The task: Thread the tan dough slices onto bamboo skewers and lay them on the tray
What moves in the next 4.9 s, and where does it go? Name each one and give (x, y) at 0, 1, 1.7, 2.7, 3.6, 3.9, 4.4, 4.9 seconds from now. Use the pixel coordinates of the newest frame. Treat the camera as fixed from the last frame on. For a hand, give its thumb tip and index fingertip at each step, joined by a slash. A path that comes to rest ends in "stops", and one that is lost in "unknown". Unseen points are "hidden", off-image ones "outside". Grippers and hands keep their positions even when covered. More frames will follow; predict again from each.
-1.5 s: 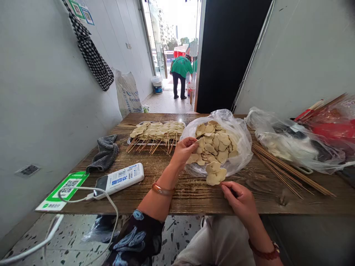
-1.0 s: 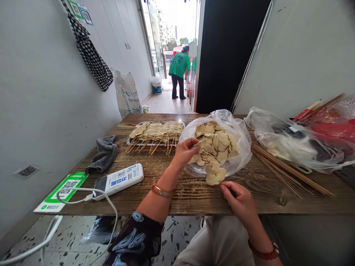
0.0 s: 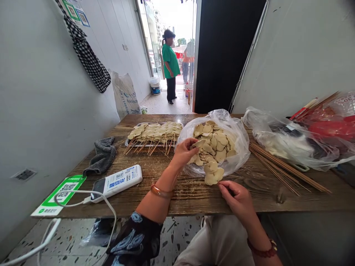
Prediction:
tan dough slice: (199, 144) (200, 144) (203, 146) (199, 148) (196, 145) (195, 143) (206, 149) (203, 148)
left hand: (201, 150)/(199, 143) (201, 150)/(198, 143) (204, 152)/(202, 146) (200, 147)/(196, 145) (198, 147)/(193, 135) (199, 146)/(194, 138) (207, 154)/(205, 145) (206, 151)/(201, 150)

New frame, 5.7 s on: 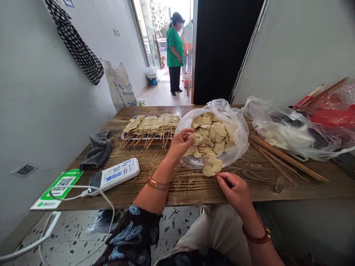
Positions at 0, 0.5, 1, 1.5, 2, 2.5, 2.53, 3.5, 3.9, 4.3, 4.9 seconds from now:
tan dough slice: (195, 139) (195, 138) (196, 140) (196, 140) (198, 139) (197, 140) (197, 140) (201, 142) (201, 142) (202, 142) (207, 147)
left hand: (196, 141)/(195, 132) (195, 143)/(197, 132) (194, 145)/(200, 133) (199, 145)/(200, 132) (200, 142)/(198, 132) (199, 142)/(198, 133) (199, 142)/(198, 133) (198, 145)/(200, 131) (200, 144)/(196, 129) (202, 144)/(198, 130) (208, 150)/(206, 134)

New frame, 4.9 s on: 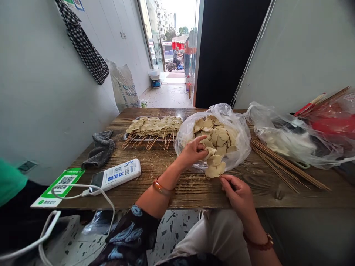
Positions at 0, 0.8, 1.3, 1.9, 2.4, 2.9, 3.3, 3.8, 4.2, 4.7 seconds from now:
bamboo skewer with tan dough slices: (215, 166) (217, 166) (217, 164) (218, 165) (216, 166) (216, 166) (217, 165) (231, 160) (235, 159) (236, 159)
tan dough slice: (209, 151) (211, 150) (213, 148) (214, 151) (213, 152) (215, 152) (215, 152) (228, 148) (233, 147) (235, 147)
left hand: (210, 153)/(208, 137) (215, 154)/(213, 153) (216, 152)/(218, 150) (219, 156)/(218, 155) (212, 147)/(213, 150) (214, 150)/(214, 151) (213, 149)/(214, 146) (200, 143)/(201, 143) (197, 144)/(199, 143) (199, 139)/(201, 137)
right hand: (221, 179)/(217, 179) (224, 178)/(220, 179) (224, 176)/(219, 177) (224, 176)/(219, 177) (222, 178)/(217, 180) (223, 178)/(217, 179) (223, 177)/(219, 178) (235, 176)/(231, 174) (238, 175)/(233, 173) (238, 175)/(233, 172)

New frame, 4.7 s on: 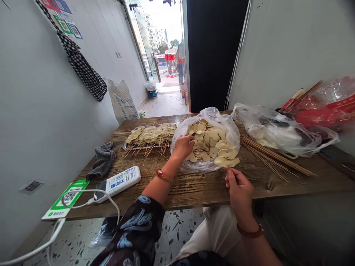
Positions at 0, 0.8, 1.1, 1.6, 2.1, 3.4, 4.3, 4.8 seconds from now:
bamboo skewer with tan dough slices: (226, 156) (225, 157) (221, 157) (209, 164) stops
tan dough slice: (224, 146) (222, 146) (219, 147) (205, 156) stops
left hand: (193, 142)/(195, 140) (187, 146)/(189, 146) (193, 142)/(190, 142) (194, 140)/(192, 138) (192, 141)/(190, 141) (194, 142)/(192, 143) (197, 144)/(195, 144) (198, 146)/(195, 145)
right hand: (228, 170)/(225, 169) (228, 171)/(223, 169) (226, 172)/(220, 170) (217, 176)/(213, 177) stops

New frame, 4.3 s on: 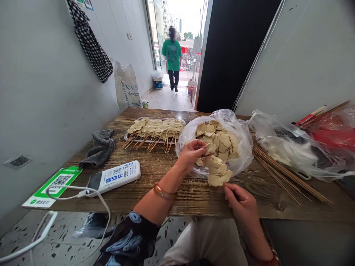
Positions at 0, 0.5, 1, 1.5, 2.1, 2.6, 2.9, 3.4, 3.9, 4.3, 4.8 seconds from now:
bamboo skewer with tan dough slices: (218, 172) (218, 172) (217, 172) (218, 172) (217, 166) (213, 165) (213, 166) (213, 169) (213, 167) (213, 162) (214, 153)
tan dough slice: (210, 149) (211, 149) (213, 153) (213, 151) (212, 148) (209, 148) (209, 149) (210, 152) (210, 150) (207, 146) (208, 141)
left hand: (211, 148)/(206, 147) (211, 150)/(207, 148) (214, 154)/(209, 153) (214, 153)/(209, 153) (212, 151)/(212, 151) (210, 148)/(209, 149) (211, 149)/(209, 152) (213, 152)/(210, 154) (211, 151)/(208, 152) (207, 147)/(206, 147) (208, 148)/(214, 146)
right hand: (225, 188)/(220, 187) (225, 188)/(220, 187) (225, 187)/(220, 186) (226, 188)/(220, 187) (234, 179)/(230, 175) (214, 152)/(212, 152) (215, 154)/(214, 154) (216, 155)/(215, 154) (234, 172)/(231, 168) (222, 184)/(217, 181) (221, 176)/(216, 172)

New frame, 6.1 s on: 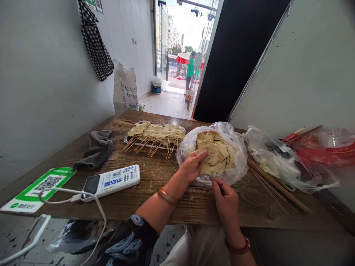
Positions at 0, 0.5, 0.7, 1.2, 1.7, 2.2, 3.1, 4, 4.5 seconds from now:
bamboo skewer with tan dough slices: (210, 162) (208, 162) (208, 163) (210, 162) (210, 163) (211, 161) (217, 160) stops
left hand: (208, 151)/(211, 151) (204, 148)/(206, 148) (206, 150)/(206, 150) (209, 152)/(210, 151) (211, 153)/(211, 152) (209, 150)/(212, 151) (224, 168)/(220, 157) (224, 165)/(221, 157) (220, 162)/(219, 158)
right hand: (214, 182)/(209, 179) (212, 185)/(207, 182) (212, 184)/(207, 182) (213, 183)/(208, 182) (213, 181)/(208, 180) (214, 179)/(209, 179) (219, 177)/(214, 178) (219, 182)/(214, 181) (219, 183)/(214, 182)

